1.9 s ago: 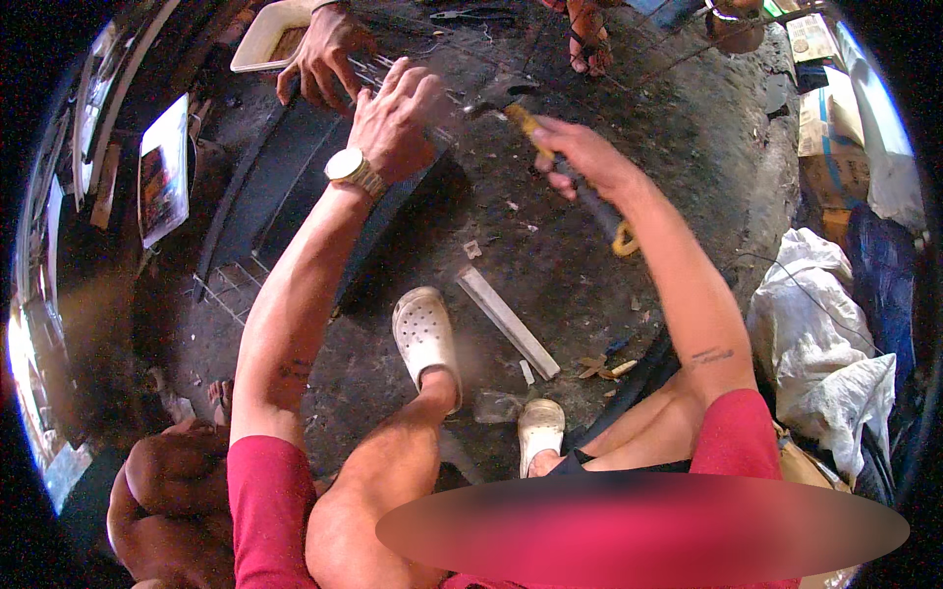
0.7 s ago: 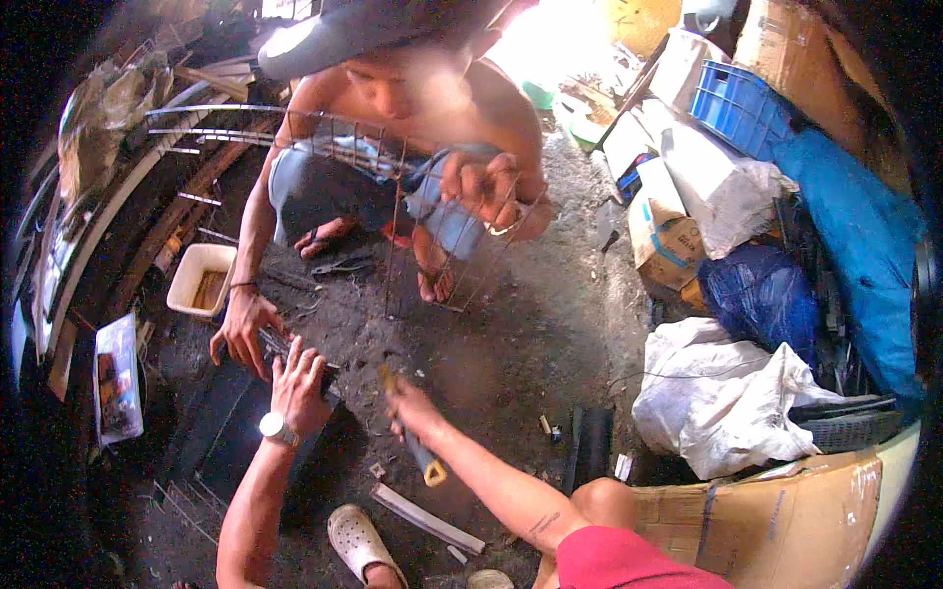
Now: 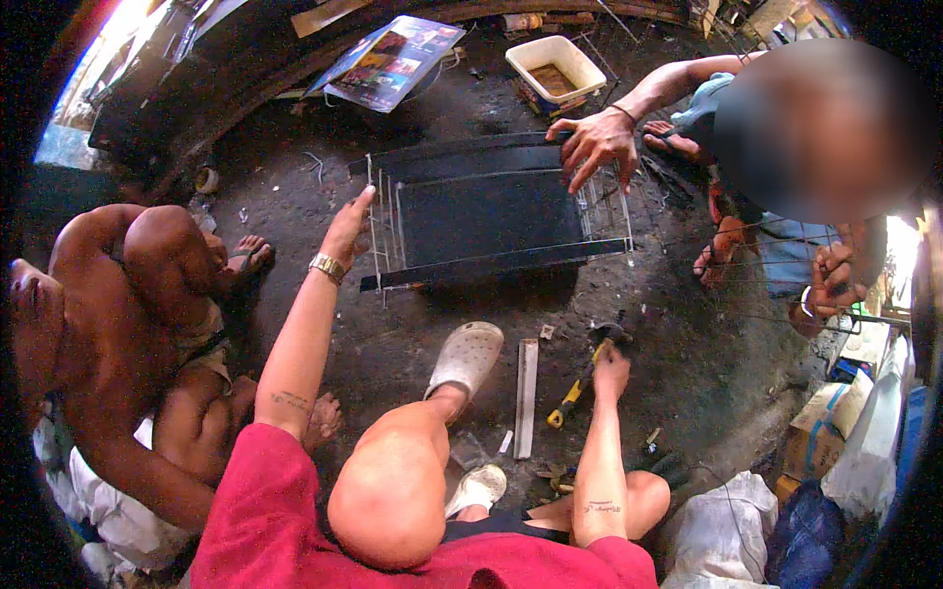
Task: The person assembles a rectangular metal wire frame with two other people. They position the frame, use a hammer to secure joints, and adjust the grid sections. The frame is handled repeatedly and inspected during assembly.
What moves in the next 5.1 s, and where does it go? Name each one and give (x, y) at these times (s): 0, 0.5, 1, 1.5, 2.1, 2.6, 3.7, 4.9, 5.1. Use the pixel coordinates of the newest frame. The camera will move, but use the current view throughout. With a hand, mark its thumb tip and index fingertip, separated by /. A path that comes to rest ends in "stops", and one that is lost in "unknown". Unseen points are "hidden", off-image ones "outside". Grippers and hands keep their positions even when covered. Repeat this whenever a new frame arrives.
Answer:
yellow-handled claw hammer: (585, 375) (585, 375) (585, 375) (579, 381) (606, 361) (718, 428) (635, 355) (620, 374) (642, 378)
black metal frame with wire grid ends: (494, 214) (493, 218) (458, 198) (426, 162) stops
left hand: (370, 189)/(371, 201) (385, 195)/(388, 191) (357, 142)/(353, 151) (453, 80)/(426, 80) (455, 131)/(446, 93) (459, 135)/(457, 95) (456, 135)/(457, 96) (470, 135)/(468, 94) (470, 137)/(469, 96)
right hand: (605, 347)/(619, 335) (619, 204)/(619, 211) (593, 221)/(586, 225) (581, 307)/(591, 306) (586, 355)/(594, 360) (616, 351)/(667, 262) (581, 344)/(595, 265) (580, 396)/(613, 329) (593, 393)/(631, 329)

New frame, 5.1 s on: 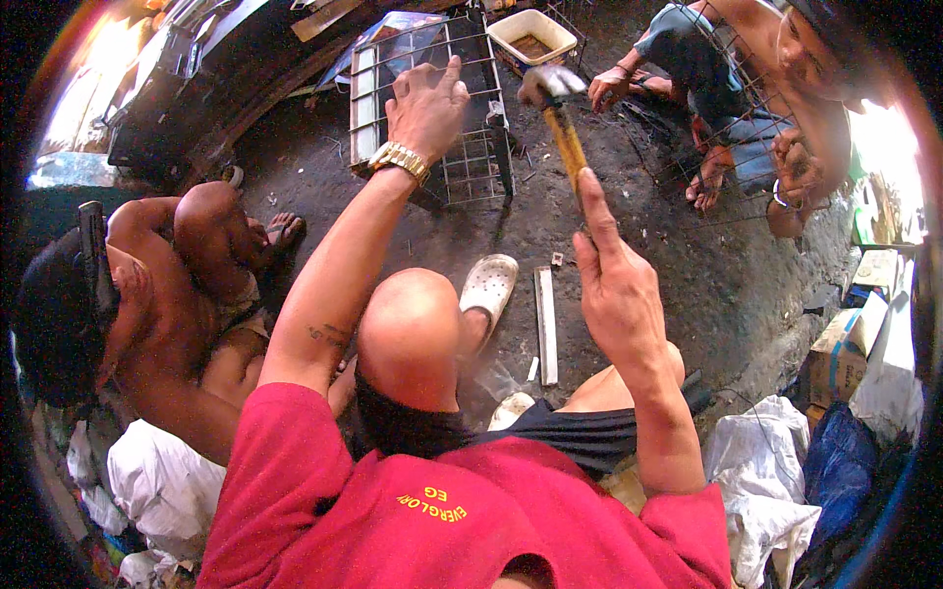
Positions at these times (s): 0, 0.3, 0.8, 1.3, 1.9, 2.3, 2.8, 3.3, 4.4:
yellow-handled claw hammer: (575, 165) (572, 157) (585, 151) (559, 138) (598, 218) (596, 285) (592, 293) stops
black metal frame with wire grid ends: (430, 110) (431, 111) (428, 105) (427, 105) (435, 109) (430, 120) (406, 127) (514, 145) (517, 130)
left hand: (460, 90)/(455, 62) (462, 91)/(456, 63) (461, 92)/(456, 64) (461, 94)/(457, 65) (451, 93)/(448, 64) (426, 53)/(410, 60) (340, 79)/(330, 83) (418, 94)/(418, 103) (432, 79)/(435, 82)
right hand: (579, 245)/(589, 179) (573, 244)/(580, 178) (588, 231)/(600, 166) (567, 206)/(565, 144) (588, 252)/(606, 222) (588, 300)/(602, 279) (527, 213)/(538, 211) (639, 155)/(631, 148) (622, 160)/(611, 161)

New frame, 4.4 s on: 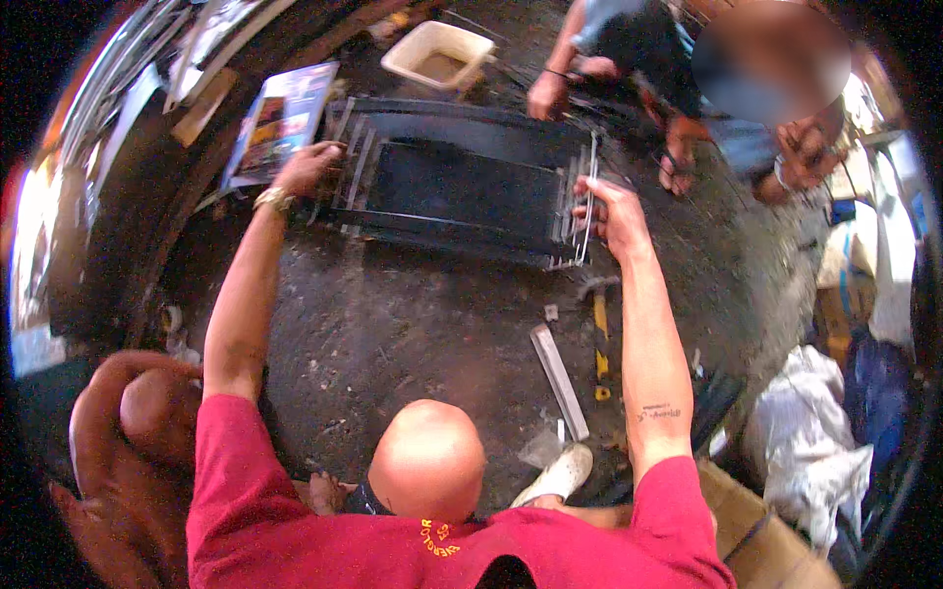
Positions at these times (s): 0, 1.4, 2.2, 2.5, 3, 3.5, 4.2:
black metal frame with wire grid ends: (461, 181) (455, 185) (453, 186) (456, 183) (460, 184) (435, 185) (443, 184)
left hand: (338, 149)/(344, 148) (346, 110)/(354, 128) (363, 135)/(360, 147) (362, 135)/(366, 139) (347, 126)/(336, 123) (487, 236)/(485, 207) (491, 239)/(489, 209)
right hand: (598, 181)/(583, 183) (596, 163)/(578, 173) (580, 182)/(578, 174) (578, 183)/(566, 191) (583, 180)/(581, 169) (581, 197)/(585, 177) (586, 215)/(587, 188)

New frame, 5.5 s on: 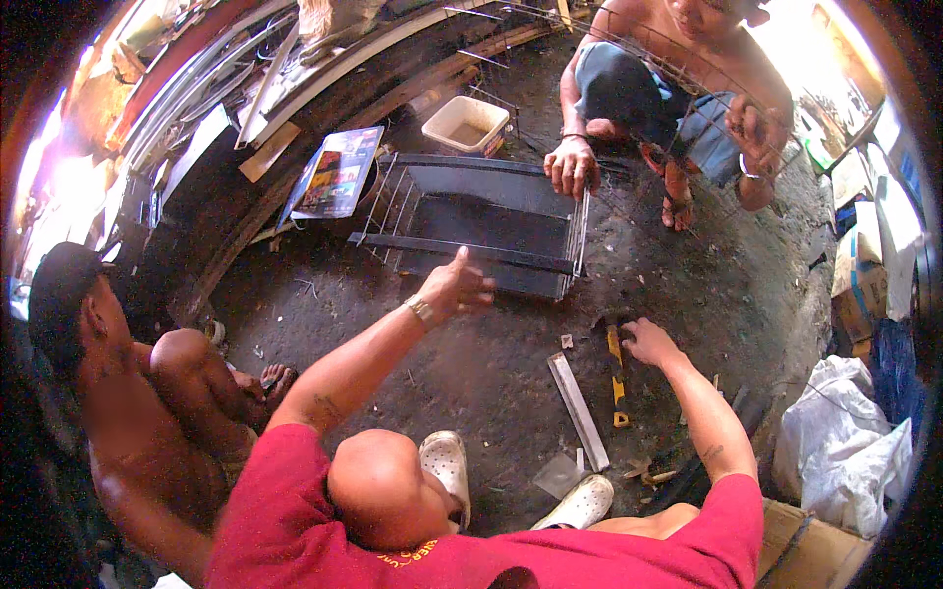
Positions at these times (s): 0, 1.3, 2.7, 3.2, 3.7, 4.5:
black metal frame with wire grid ends: (476, 224) (516, 264) (505, 236) (487, 243) stops
left hand: (469, 251)/(478, 271) (527, 203)/(513, 215) (458, 277)/(458, 281) (434, 260)/(435, 258) (429, 283)/(432, 279) (410, 305)/(427, 308)
right hand: (626, 344)/(628, 325) (629, 340)/(629, 326) (633, 348)/(633, 331) (616, 341)/(616, 327) (615, 362)/(613, 347) (622, 338)/(622, 324)

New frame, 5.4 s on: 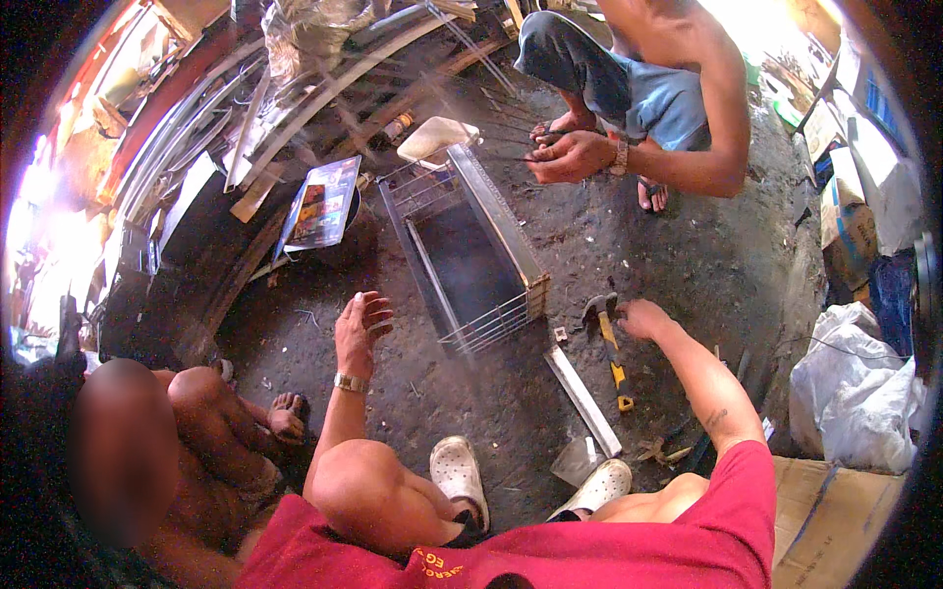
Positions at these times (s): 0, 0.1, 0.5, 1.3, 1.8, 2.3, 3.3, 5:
left hand: (360, 295)/(379, 295) (370, 289)/(388, 292) (352, 268)/(373, 270) (271, 237)/(288, 238) (424, 555)/(411, 498) (94, 337)/(152, 374) (496, 547)/(496, 550) (816, 368)/(801, 411)
right hand: (621, 325)/(620, 312) (619, 323)/(618, 311) (618, 295)/(617, 282) (709, 209)/(703, 201) (804, 418)/(792, 416) (843, 468)/(828, 474) (831, 128)/(819, 145) (824, 230)/(812, 232)

